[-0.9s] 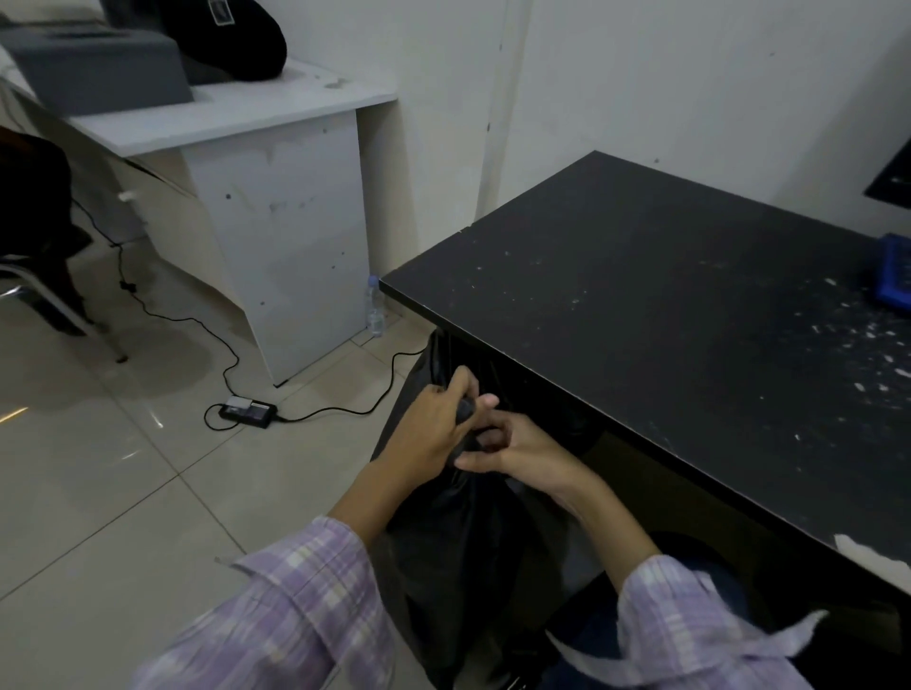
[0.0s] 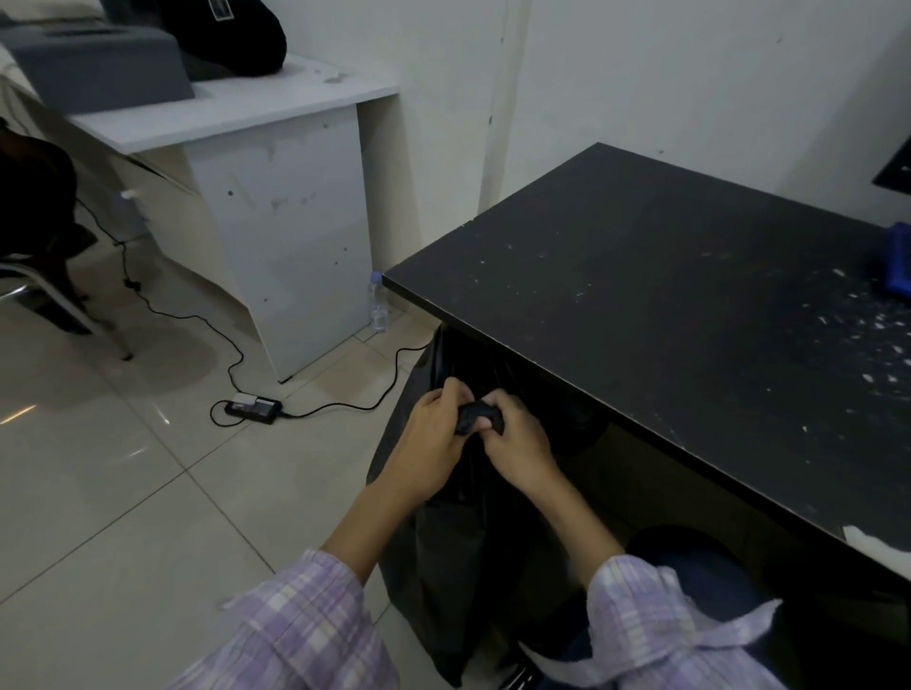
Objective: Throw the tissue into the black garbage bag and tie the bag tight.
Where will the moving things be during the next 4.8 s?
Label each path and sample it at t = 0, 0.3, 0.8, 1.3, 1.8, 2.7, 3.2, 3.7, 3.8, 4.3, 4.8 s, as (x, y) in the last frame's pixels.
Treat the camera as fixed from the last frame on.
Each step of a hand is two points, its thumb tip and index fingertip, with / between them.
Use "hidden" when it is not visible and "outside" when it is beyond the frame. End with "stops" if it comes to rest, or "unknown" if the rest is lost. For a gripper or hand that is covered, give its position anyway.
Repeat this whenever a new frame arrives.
black garbage bag: (455, 529) (457, 525) (458, 528) (451, 523) (455, 518) (466, 512) (460, 503) (459, 501) (458, 504) (462, 522) (508, 566)
left hand: (490, 416)/(469, 406) (487, 414)/(473, 405) (480, 417)/(450, 417) (466, 418)/(447, 433) (451, 432)/(441, 455) (452, 430)/(433, 440) (464, 433)/(444, 471) (451, 449)/(434, 477) (443, 445)/(426, 464) (443, 418)/(435, 404) (536, 373)/(532, 364)
right hand: (478, 423)/(478, 413) (483, 431)/(470, 411) (471, 400)/(467, 411) (455, 386)/(454, 393) (485, 383)/(474, 382) (481, 396)/(477, 397) (494, 369)/(493, 367) (491, 368)/(494, 369) (489, 369)/(495, 371) (489, 402)/(486, 376) (596, 410)/(583, 385)

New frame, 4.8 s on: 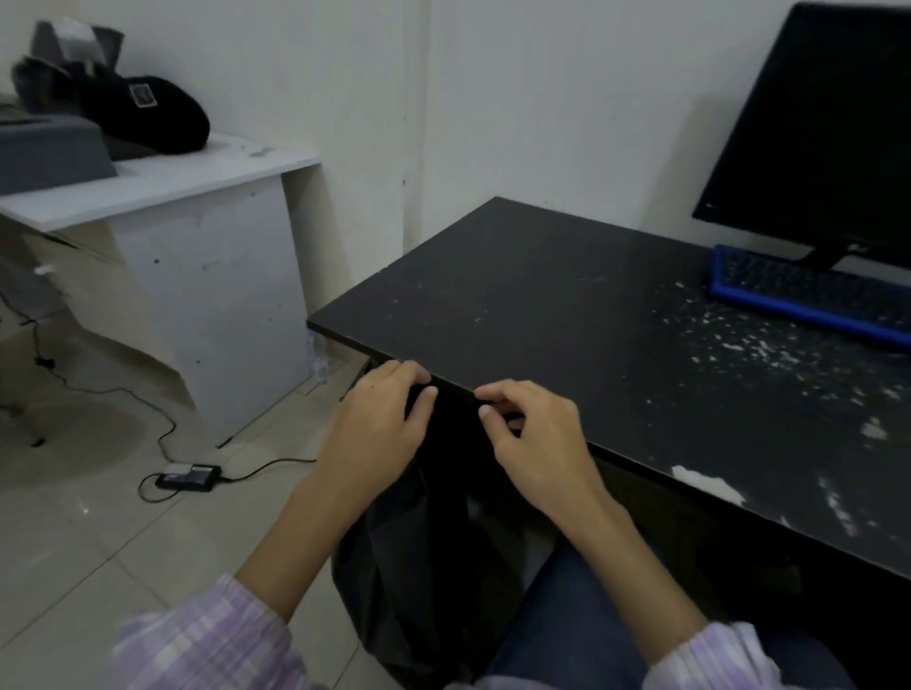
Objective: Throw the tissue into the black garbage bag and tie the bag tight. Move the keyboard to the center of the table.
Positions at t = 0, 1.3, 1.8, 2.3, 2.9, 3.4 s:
blue and black keyboard: (823, 296) (864, 273) (849, 281) (851, 298) (867, 337) (866, 341)
left hand: (432, 383)/(430, 377) (767, 306)/(726, 261) (759, 310)/(718, 259) (748, 323)/(712, 273) (747, 357)/(711, 299) (745, 361)/(703, 302)
right hand: (482, 406)/(471, 388) (842, 296)/(844, 288) (833, 275)/(847, 273) (832, 292)/(839, 291) (834, 324)/(839, 322) outside

